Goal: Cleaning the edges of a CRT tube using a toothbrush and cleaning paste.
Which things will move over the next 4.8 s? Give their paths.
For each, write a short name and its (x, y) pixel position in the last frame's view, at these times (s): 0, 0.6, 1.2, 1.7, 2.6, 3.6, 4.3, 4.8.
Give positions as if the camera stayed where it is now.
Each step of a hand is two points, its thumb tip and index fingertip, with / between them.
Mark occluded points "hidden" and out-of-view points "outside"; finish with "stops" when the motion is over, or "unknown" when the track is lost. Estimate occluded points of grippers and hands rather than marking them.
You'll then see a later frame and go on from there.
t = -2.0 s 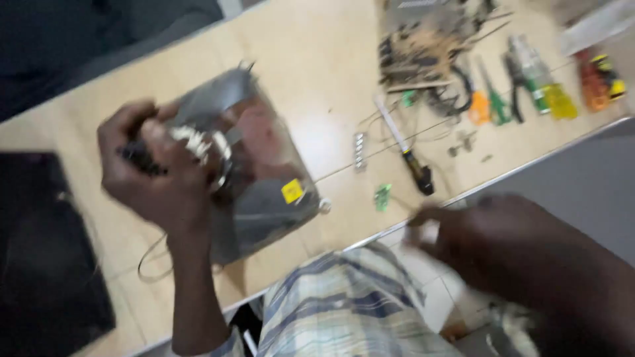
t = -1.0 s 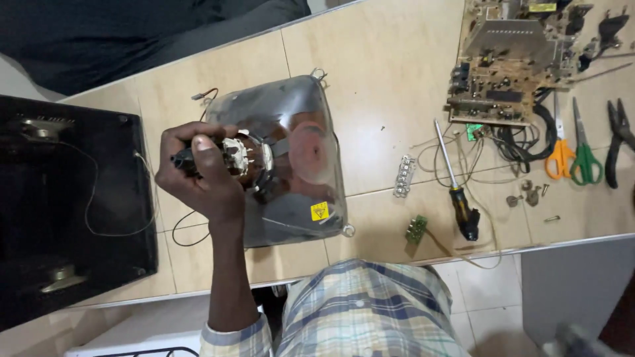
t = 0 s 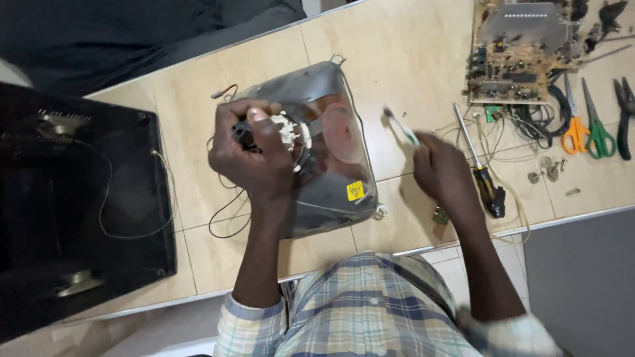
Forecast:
grey CRT picture tube: (300, 151) (328, 143) (331, 153) (325, 158) (335, 161) (294, 184) (268, 175) (255, 178)
green and white toothbrush: (409, 136) (374, 117) (392, 171) (398, 207) (401, 217) (376, 203) (370, 231) (381, 223)
left hand: (255, 105)/(268, 104) (260, 104)/(269, 107) (261, 105)/(273, 111) (257, 108)/(272, 111) (254, 116)/(262, 113) (261, 110)/(281, 119) (243, 106)/(247, 113) (233, 117)/(236, 140)
right hand: (418, 145)/(411, 136) (379, 122)/(374, 135) (395, 182)/(385, 188) (403, 218)/(389, 208) (398, 223)/(389, 213) (384, 209)/(381, 216) (385, 240)/(382, 219) (390, 243)/(390, 214)

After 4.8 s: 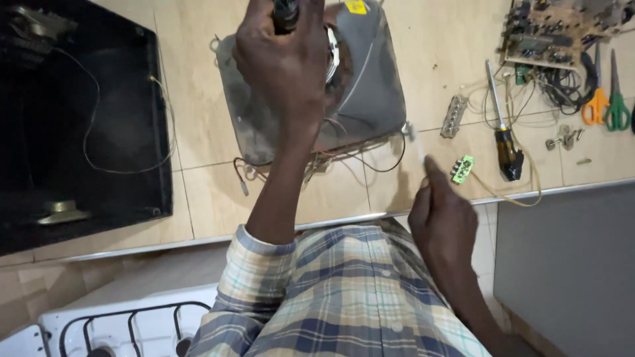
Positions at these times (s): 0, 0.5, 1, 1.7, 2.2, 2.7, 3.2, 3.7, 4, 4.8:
grey CRT picture tube: (316, 77) (312, 78) (313, 78) (298, 84) (309, 83) (324, 70) (316, 79) (312, 84) (309, 85) (297, 89)
green and white toothbrush: (425, 161) (433, 154) (417, 164) (417, 190) (417, 124) (405, 134) (396, 159) (378, 177) (416, 208) (382, 177)
left hand: outside/(297, 29) outside/(278, 53) outside/(306, 26) outside/(295, 17) outside outside outside outside outside outside
right hand: (421, 188)/(421, 161) (432, 180)/(432, 154) (422, 188)/(422, 160) (421, 196)/(417, 169) (423, 137)/(416, 122) (408, 145)/(396, 155) (399, 165)/(386, 154) (390, 180)/(380, 167) (426, 219)/(410, 203) (386, 192)/(385, 174)

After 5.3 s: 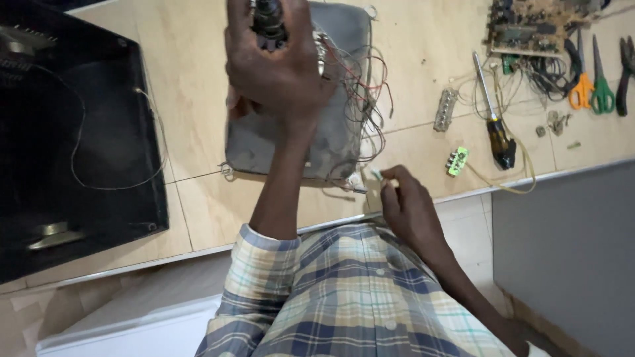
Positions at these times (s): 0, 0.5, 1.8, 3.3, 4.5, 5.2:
grey CRT picture tube: (300, 89) (322, 79) (355, 84) (291, 93) (286, 97) (291, 103)
green and white toothbrush: (377, 177) (394, 186) (409, 165) (405, 175) (383, 159) (370, 165)
left hand: outside outside outside (302, 22)/(258, 13) (283, 16)/(269, 38) (292, 18)/(274, 28)
right hand: (388, 179)/(383, 180) (407, 190)/(396, 194) (422, 162)/(403, 165) (410, 190)/(393, 175) (396, 168)/(382, 158) (387, 165)/(375, 158)

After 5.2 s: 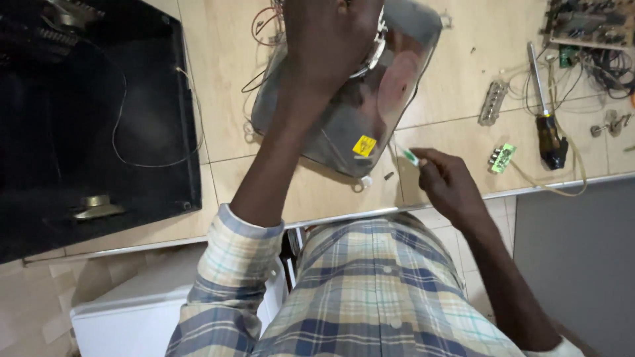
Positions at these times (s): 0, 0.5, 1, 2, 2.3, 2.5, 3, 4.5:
grey CRT picture tube: (349, 84) (340, 82) (340, 89) (341, 82) (345, 74) stops
green and white toothbrush: (410, 157) (438, 175) (443, 173) (440, 192) (451, 158) (467, 154) (501, 164) (562, 143)
left hand: outside/(340, 4) (324, 51)/(315, 56) (325, 69)/(316, 73) outside outside outside (393, 31)/(342, 0) (448, 147)/(481, 102)
right hand: (429, 157)/(415, 150) (452, 168)/(433, 163) (452, 177)/(433, 169) (455, 196)/(427, 193) (465, 179)/(458, 156) (471, 176)/(464, 152) (522, 182)/(502, 155) (580, 169)/(554, 143)

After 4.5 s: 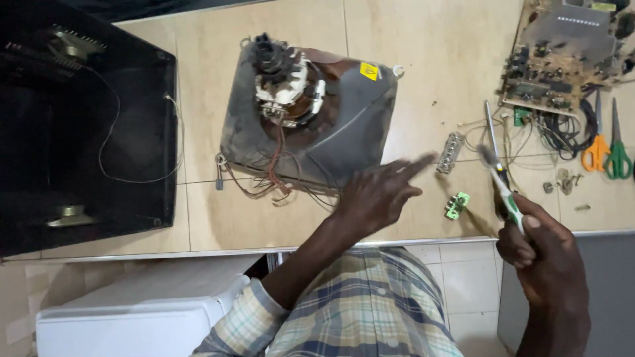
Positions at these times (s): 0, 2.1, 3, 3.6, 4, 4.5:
grey CRT picture tube: (308, 117) (308, 117) (294, 111) (292, 121) (287, 121) (317, 104)
green and white toothbrush: (508, 198) (429, 170) (331, 53) (407, 36) (403, 3) outside
left hand: (403, 190)/(431, 153) (142, 19)/(141, 40) (192, 101)/(236, 113) (153, 80)/(200, 109) (147, 65)/(176, 110) (171, 56)/(183, 110)
right hand: (521, 225)/(502, 197) (397, 179)/(402, 180) (276, 61)/(314, 30) (361, 20)/outside outside/(381, 22) outside

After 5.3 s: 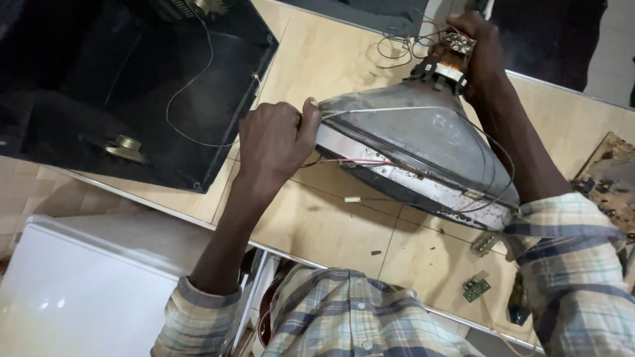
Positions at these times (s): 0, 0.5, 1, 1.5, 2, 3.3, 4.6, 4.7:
grey CRT picture tube: (422, 147) (417, 154) (405, 145) (412, 154) (416, 149) (406, 165) (397, 171) (399, 171)
green and white toothbrush: hidden hidden (550, 154) (555, 238) (585, 200) (575, 181) (585, 253) (584, 266)
left hand: (310, 103)/(289, 146) (313, 154)/(297, 161) (298, 147)/(296, 143) (296, 146)/(297, 147) (298, 140)/(301, 147) (292, 139)/(293, 150) (323, 145)/(316, 140) (311, 130)/(308, 124)
right hand: (453, 18)/(451, 30) (439, 9)/(413, 26) (559, 119)/(518, 125) (537, 217)/(531, 206) (564, 177)/(546, 178) (535, 157)/(532, 170) (560, 209)/(544, 210) (566, 226)/(550, 232)

